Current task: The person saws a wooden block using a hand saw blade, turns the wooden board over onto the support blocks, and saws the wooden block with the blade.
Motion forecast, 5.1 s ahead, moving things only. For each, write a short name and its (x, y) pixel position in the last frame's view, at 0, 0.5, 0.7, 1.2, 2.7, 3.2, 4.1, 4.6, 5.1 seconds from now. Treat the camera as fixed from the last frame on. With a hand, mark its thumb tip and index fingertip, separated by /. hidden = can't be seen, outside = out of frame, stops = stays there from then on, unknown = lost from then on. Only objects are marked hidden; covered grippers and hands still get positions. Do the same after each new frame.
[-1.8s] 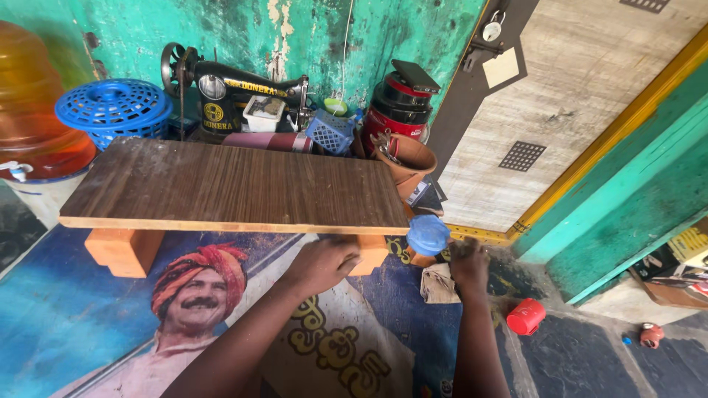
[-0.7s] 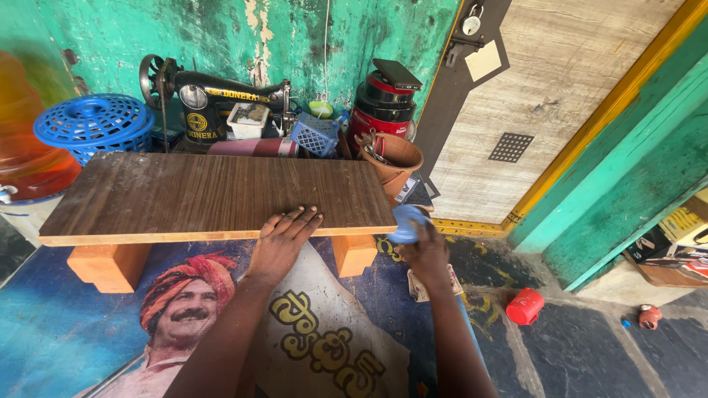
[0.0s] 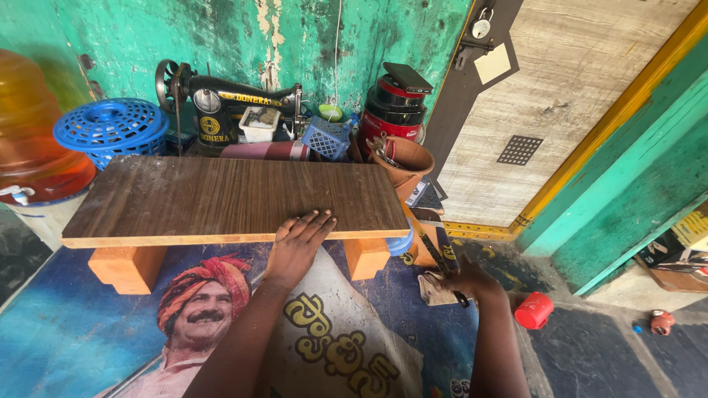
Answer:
orange hacksaw blade: (431, 248) (455, 236) (471, 174) (311, 200) (297, 202) (298, 202) (290, 195) (291, 195) (278, 199)
beige cloth rag: (436, 289) (462, 291) (474, 261) (361, 259) (352, 275) (349, 278) (348, 273) (348, 271) (352, 262)
left hand: (314, 240)/(331, 218) (317, 241)/(330, 220) (326, 244)/(333, 216) (336, 218)/(342, 222) (356, 238)/(361, 233) (356, 241)/(359, 247) (353, 242)/(354, 244) (351, 242)/(356, 246) (349, 245)/(350, 244)
right hand: (437, 284)/(463, 246) (473, 271)/(471, 271) (485, 245)/(489, 243) (358, 265)/(367, 246) (373, 246)/(379, 224) (373, 250)/(367, 239) (371, 249)/(371, 233) (369, 252)/(376, 243) (362, 258)/(363, 244)

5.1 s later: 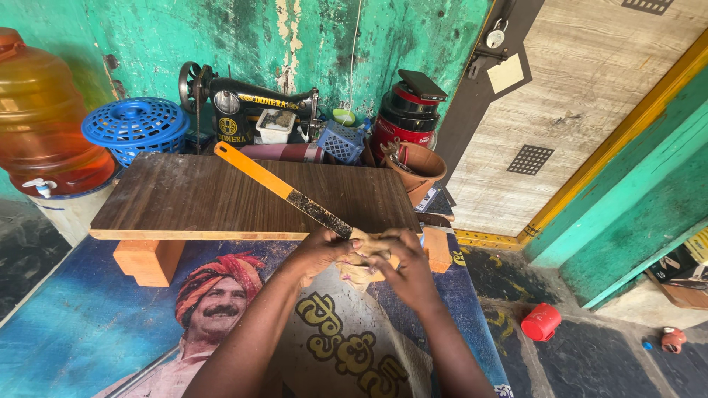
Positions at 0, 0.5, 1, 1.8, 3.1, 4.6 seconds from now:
orange hacksaw blade: (293, 197) (293, 206) (292, 216) (325, 196) (369, 187) (374, 234)
beige cloth rag: (364, 261) (364, 263) (366, 254) (371, 256) (384, 254) (420, 263)
left hand: (360, 245)/(361, 244) (362, 250)/(365, 252) (364, 240)/(364, 258) (367, 256)/(371, 259) (323, 253)/(327, 198) (318, 232)/(323, 200)
right hand: (373, 258)/(375, 244) (370, 257)/(377, 245) (370, 256)/(371, 244) (371, 266)/(370, 241) (376, 255)/(397, 224) (417, 262)/(413, 259)

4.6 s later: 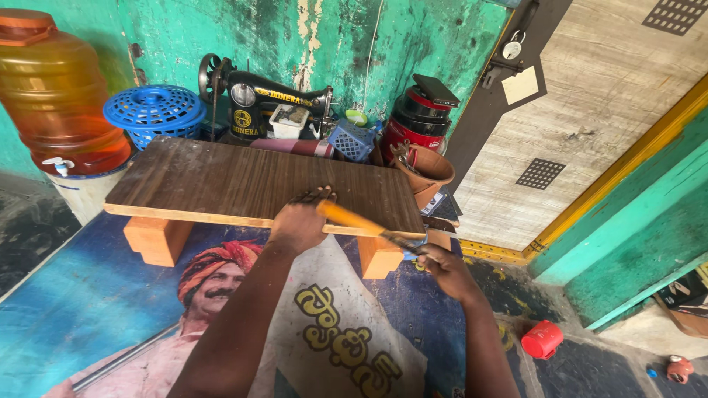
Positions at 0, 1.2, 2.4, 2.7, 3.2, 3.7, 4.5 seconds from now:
orange hacksaw blade: (378, 230) (357, 270) (352, 260) (347, 269) (352, 259) (377, 230) (510, 210)
beige cloth rag: (423, 261) hidden hidden hidden hidden hidden (480, 268)
left hand: (324, 224)/(331, 193) (347, 220)/(339, 189) (341, 240)/(336, 193) (340, 243)/(336, 193) (341, 242)/(337, 192) (345, 221)/(334, 192) (447, 258)/(425, 231)
right hand: (419, 260)/(415, 257) (411, 269)/(406, 263) (410, 269)/(406, 260) (405, 275)/(402, 273) (404, 269)/(405, 260) (430, 260)/(424, 258) (488, 253)/(484, 259)

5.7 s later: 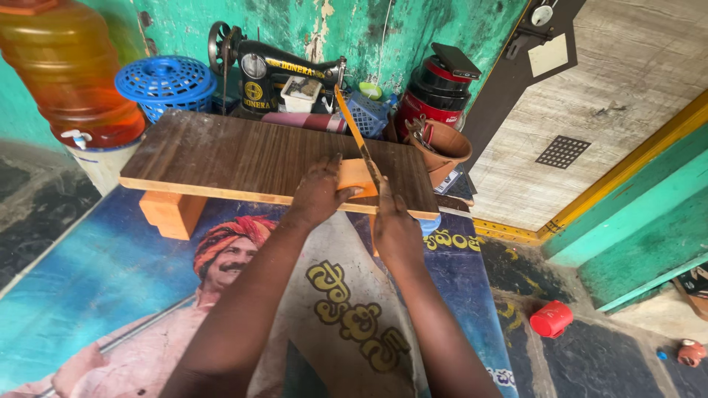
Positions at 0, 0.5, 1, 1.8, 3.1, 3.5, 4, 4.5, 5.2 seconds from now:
orange hacksaw blade: (360, 142) (357, 139) (359, 135) (359, 134) (465, 138) (474, 134) (421, 149) (366, 145) (357, 127)
beige cloth rag: hidden hidden hidden hidden (450, 210) (456, 217) (423, 222) hidden hidden
small orange wooden block: (356, 177) (355, 175) (356, 176) (357, 174) (376, 178) (371, 189) (358, 181) (360, 174) (363, 175)
left hand: (360, 192)/(337, 154) (361, 190)/(339, 152) (363, 183)/(340, 157) (362, 186)/(342, 155) (386, 183)/(353, 200) (361, 179)/(393, 181) (363, 194)/(335, 172) (364, 204)/(340, 161) (369, 202)/(348, 164)
right hand: (379, 210)/(387, 175) (371, 205)/(376, 173) (373, 207)/(376, 172) (375, 210)/(380, 173) (448, 202)/(470, 179) (462, 199)/(480, 181) (419, 220)/(437, 192) (382, 219)/(390, 181) (377, 196)/(381, 159)

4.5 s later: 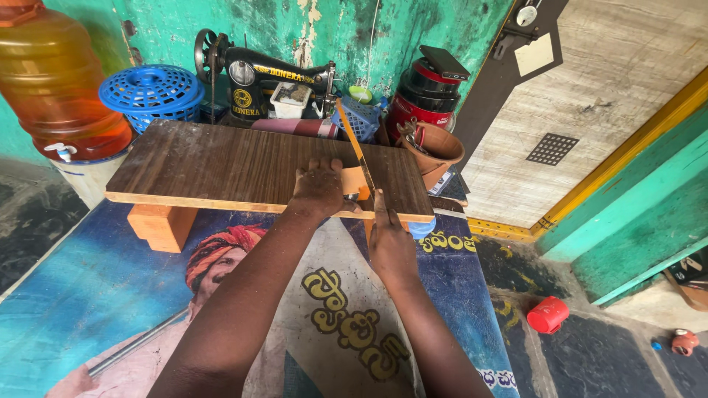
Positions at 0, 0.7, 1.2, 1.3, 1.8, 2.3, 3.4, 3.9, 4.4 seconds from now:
orange hacksaw blade: (358, 154) (349, 136) (357, 144) (358, 140) (359, 156) (352, 141) (362, 162) stops
beige cloth rag: hidden hidden hidden hidden hidden (363, 184) (379, 197) (383, 204) hidden
small orange wooden block: (353, 182) (357, 183) (359, 185) (359, 183) (358, 183) (358, 187) (366, 186) stops
left hand: (358, 212)/(332, 170) (363, 210)/(341, 172) (361, 217)/(343, 171) (362, 213)/(341, 170) (360, 219)/(336, 164) (360, 212)/(342, 176) stops
right hand: (377, 226)/(383, 189) (371, 203)/(373, 167) (363, 216)/(376, 179) (368, 208)/(373, 170) (367, 224)/(378, 192) (369, 204)/(371, 171) (384, 223)/(382, 195) (387, 228)/(386, 199) (382, 225)/(382, 195)

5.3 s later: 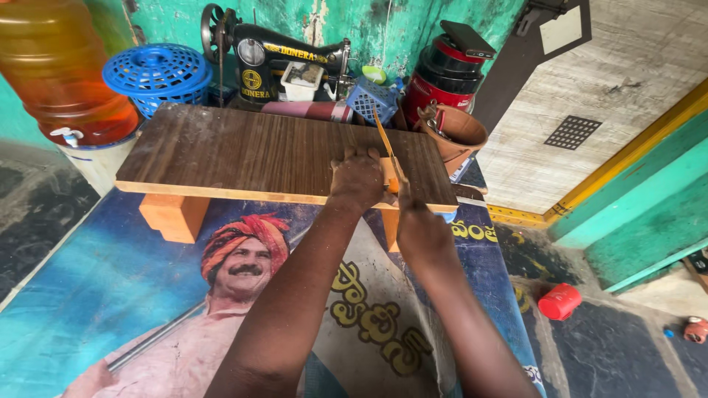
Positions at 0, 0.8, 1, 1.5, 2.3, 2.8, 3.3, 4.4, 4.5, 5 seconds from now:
orange hacksaw blade: (388, 147) (385, 134) (390, 149) (388, 146) (384, 132) (385, 132) (383, 130) (388, 144) (382, 137) (383, 136)
beige cloth rag: hidden (391, 167) (406, 188) (406, 188) (391, 167) (393, 168) hidden hidden hidden hidden
left hand: (392, 205)/(367, 161) (391, 184)/(370, 152) (394, 204)/(369, 155) (393, 199)/(368, 155) stops
right hand: (407, 211)/(407, 178) (400, 187)/(398, 155) (415, 214)/(412, 178) (407, 208)/(407, 180) (401, 188)/(398, 170) (401, 191)/(401, 167) (403, 192)/(402, 183) (405, 206)/(403, 176) (405, 197)/(403, 168) (404, 197)/(405, 167)

